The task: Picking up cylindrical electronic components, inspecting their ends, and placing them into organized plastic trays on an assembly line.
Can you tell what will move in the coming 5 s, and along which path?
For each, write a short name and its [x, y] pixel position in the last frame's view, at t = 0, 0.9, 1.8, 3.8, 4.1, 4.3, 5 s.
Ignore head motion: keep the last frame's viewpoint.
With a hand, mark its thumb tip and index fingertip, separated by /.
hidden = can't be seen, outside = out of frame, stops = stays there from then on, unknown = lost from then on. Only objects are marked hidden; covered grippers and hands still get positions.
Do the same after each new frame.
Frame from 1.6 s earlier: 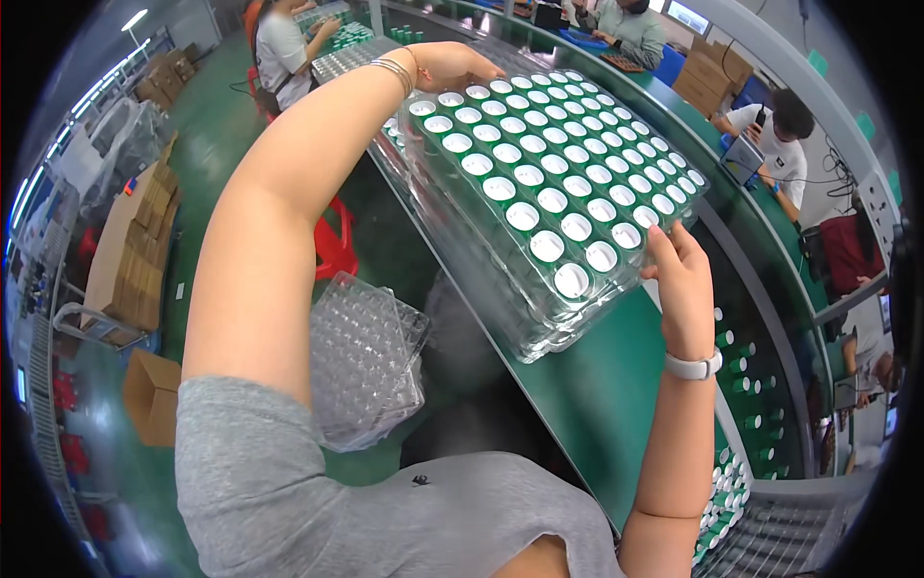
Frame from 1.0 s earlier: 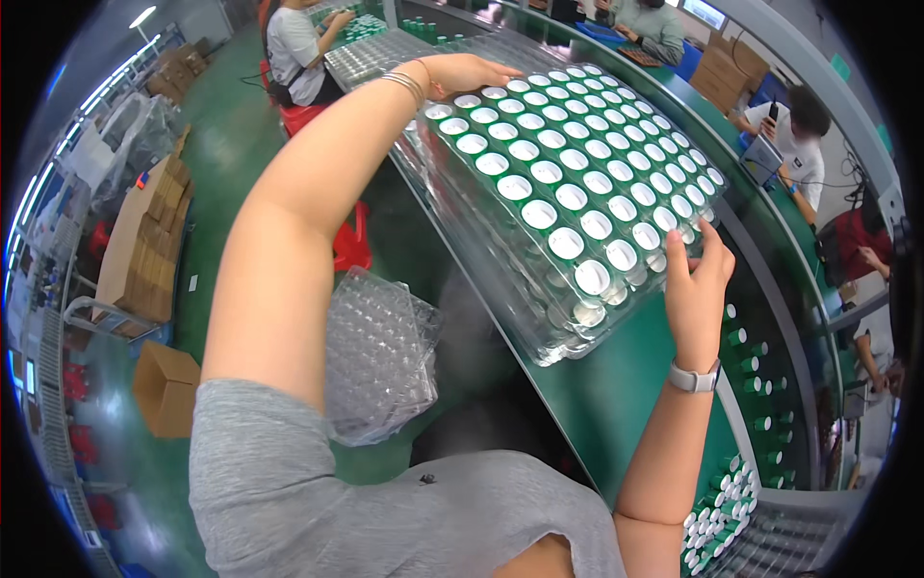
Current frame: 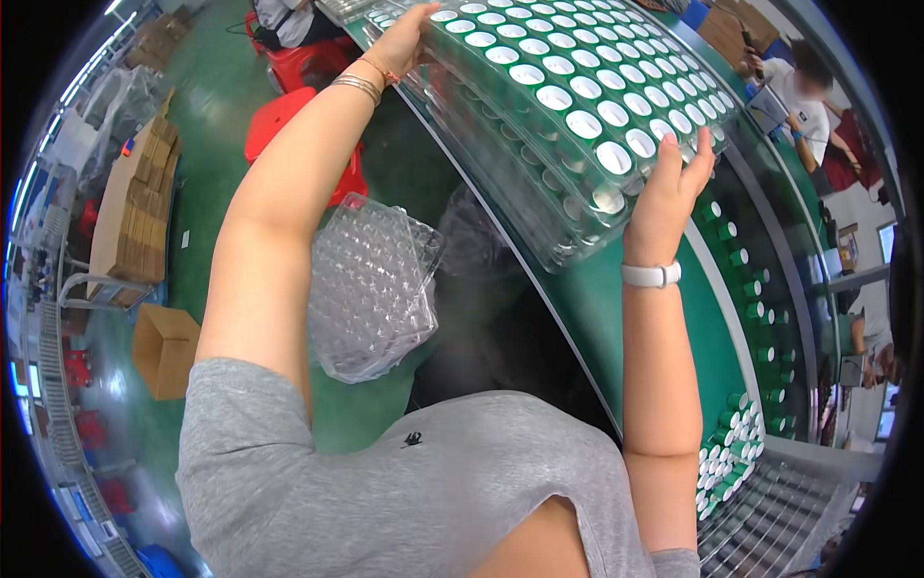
clear plastic tray: [368, 282] [368, 282] [368, 282] [337, 253] [221, 150] outside [758, 382]
left hand: [428, 8]/[449, 23] outside/[427, 18] [409, 138]/[351, 102] [370, 287]/[366, 268] [306, 213]/[273, 200] [336, 151]/[330, 117] [664, 427]/[695, 435]
right hand: [669, 134]/[701, 128] [634, 152]/[687, 138] [656, 364]/[691, 345] unknown

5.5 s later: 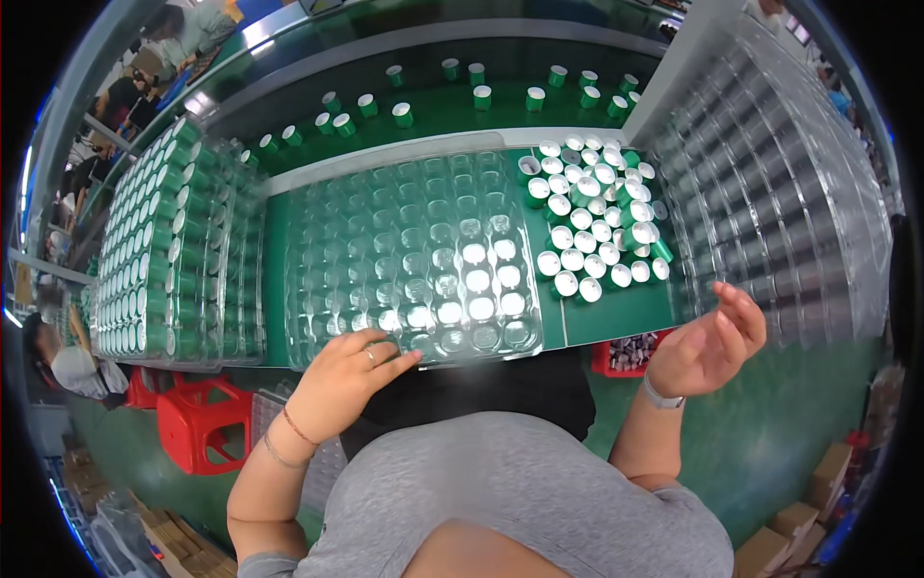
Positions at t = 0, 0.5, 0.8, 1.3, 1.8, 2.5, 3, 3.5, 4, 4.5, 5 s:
green cylinder with white cap: hidden hidden hidden hidden [361, 228] [341, 299] [357, 274] [370, 259] [363, 259] [329, 254] [354, 245]
green cylinder with white cap: hidden hidden hidden hidden [341, 176] [379, 285] [391, 265] [411, 251] [399, 249] [395, 237] [407, 243]
left hand: [377, 373]/[411, 352] [336, 284]/[311, 238] [346, 279]/[320, 240] [350, 279]/[319, 240] [363, 253]/[331, 215] [348, 321]/[322, 274] [355, 299]/[346, 252] [359, 272]/[356, 241] [362, 284]/[342, 236] [301, 239]/[335, 221] [356, 259]/[341, 204]
right hand: [702, 328]/[723, 313] [456, 339]/[438, 280] [447, 210]/[446, 162] [455, 87]/[467, 79] [333, 182]/[333, 169] [378, 306]/[365, 264] [383, 285]/[379, 246] [410, 261]/[403, 233] [401, 269]/[389, 232] [400, 230]/[391, 217] [409, 221]/[403, 231]

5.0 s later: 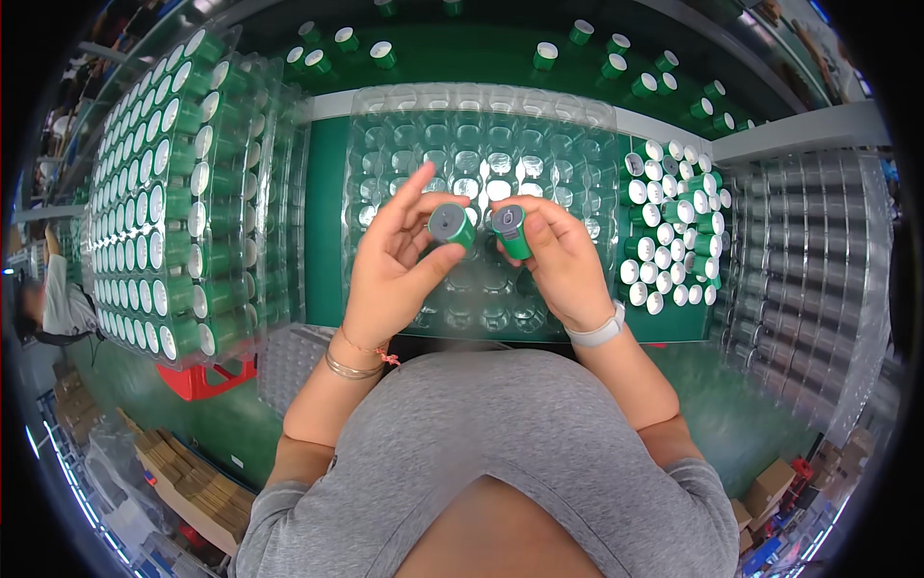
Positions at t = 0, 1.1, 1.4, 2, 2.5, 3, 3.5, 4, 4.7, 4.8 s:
green cylinder with white cap: [452, 225] [457, 226] [465, 222] [462, 219] [448, 222] [357, 219] [320, 243] [328, 258] [346, 275] [348, 275]
green cylinder with white cap: [511, 230] [489, 233] [492, 221] [492, 218] [482, 218] [436, 260] [360, 306] stops
left hand: [454, 244]/[435, 167] [470, 239]/[458, 204] [465, 209]/[464, 202] [464, 239]/[464, 191] [456, 242]/[453, 195] [369, 223]/[358, 188] [328, 239]/[325, 209] [346, 263]/[345, 223] [369, 307]/[324, 259] [358, 306]/[318, 260]
right hand: [526, 214]/[499, 207] [490, 230]/[476, 208] [494, 204]/[474, 217] [492, 241]/[483, 193] [485, 246]/[473, 194] [435, 278]/[423, 227] [367, 320]/[352, 290] [366, 268]/[357, 225] [392, 293]/[364, 261] [392, 307]/[365, 266]

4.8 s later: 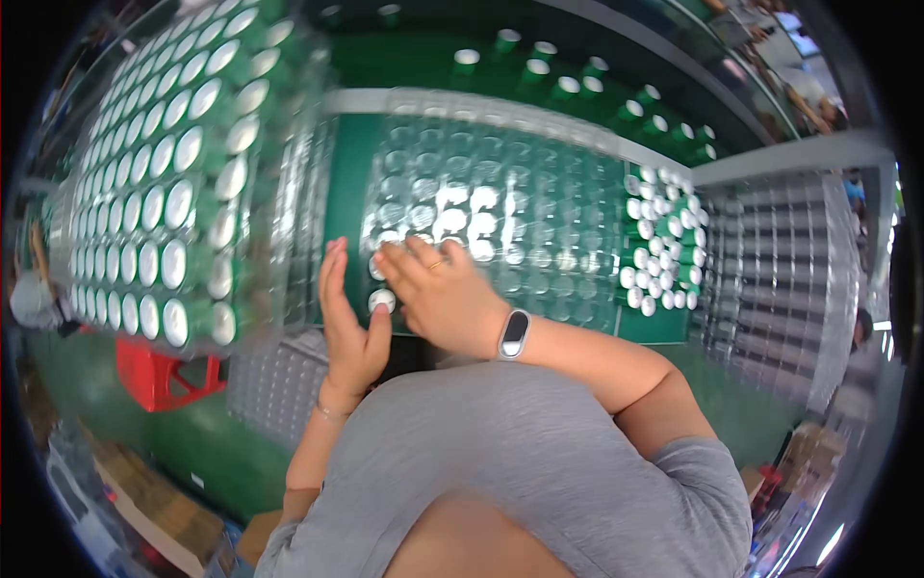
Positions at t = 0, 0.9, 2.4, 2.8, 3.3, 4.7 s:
green cylinder with white cap: hidden hidden [547, 241] [540, 233] [539, 241] [521, 239]
left hand: [376, 304]/[342, 251] [434, 312]/[408, 247] [488, 242]/[493, 217] [494, 258]/[491, 206] [497, 264]/[495, 215] [506, 256]/[498, 203]
right hand: [407, 307]/[384, 263] [523, 158]/[525, 115] [514, 247]/[516, 217] [532, 255]/[527, 205] [529, 262]/[529, 223] [511, 264]/[508, 215]

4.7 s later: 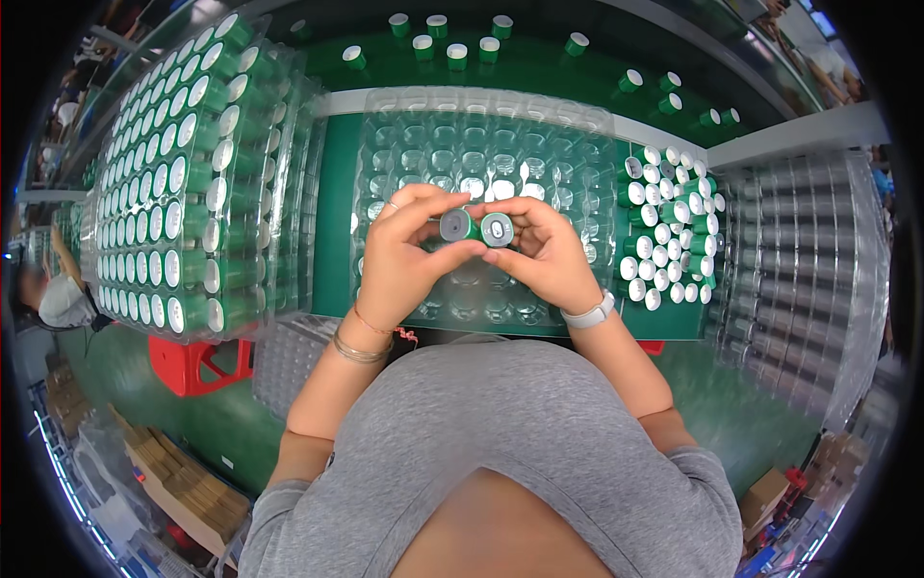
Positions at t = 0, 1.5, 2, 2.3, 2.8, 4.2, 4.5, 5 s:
green cylinder with white cap: [459, 225] [453, 232] [458, 237] [461, 246] [447, 235] [353, 305] [350, 282] [364, 206]
green cylinder with white cap: [497, 230] [505, 231] [500, 238] [497, 243] [487, 218] [372, 239] [358, 241] [358, 241]
left hand: [481, 248]/[470, 194] [467, 264]/[449, 206] [461, 259]/[453, 212] [456, 231]/[447, 233] [468, 253]/[449, 208] [381, 323]/[345, 292] [378, 299]/[349, 266] [402, 286]/[386, 244]
right hand: [487, 255]/[483, 206] [493, 260]/[493, 204] [487, 260]/[479, 214] [480, 255]/[480, 236] [481, 244]/[483, 194] [383, 258]/[365, 224] [390, 274]/[373, 248] [380, 216]/[376, 187]

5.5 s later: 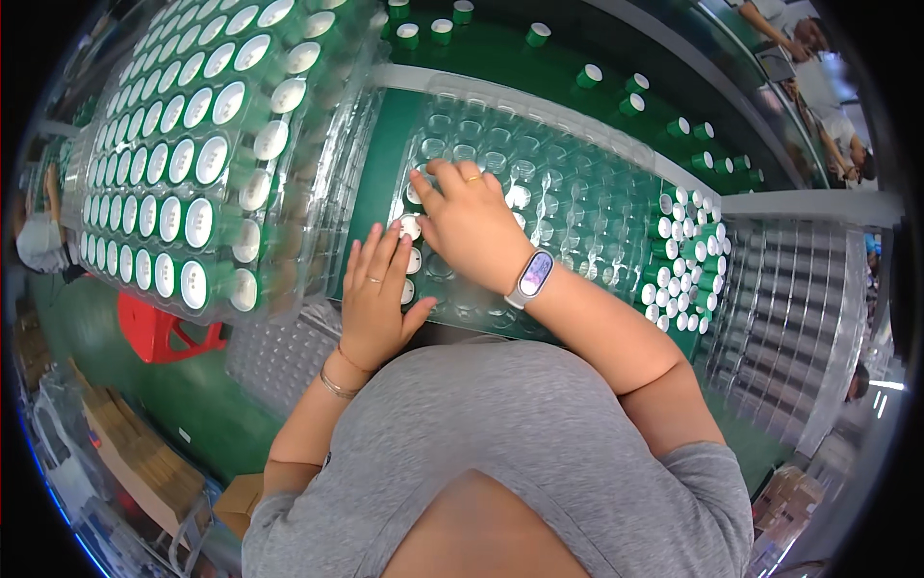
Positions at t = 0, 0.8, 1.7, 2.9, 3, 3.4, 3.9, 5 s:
green cylinder with white cap: hidden hidden [638, 94] [519, 223] [519, 226] [521, 228] [527, 238] [519, 225]
green cylinder with white cap: hidden hidden [642, 66] [563, 226] [565, 227] [561, 236] [561, 246] [560, 230]
left hand: [434, 298]/[411, 237] [466, 269]/[433, 191] [455, 265]/[437, 193] [513, 246]/[517, 196] [512, 249]/[520, 197] [516, 252]/[522, 199] [518, 256]/[534, 210] [506, 250]/[507, 186]
right hand: [426, 219]/[418, 176] [620, 113]/[617, 80] [637, 73]/[643, 61] [559, 243]/[556, 203] [559, 246]/[559, 203] [570, 223]/[563, 227] [570, 209]/[557, 235] [555, 251]/[563, 208]

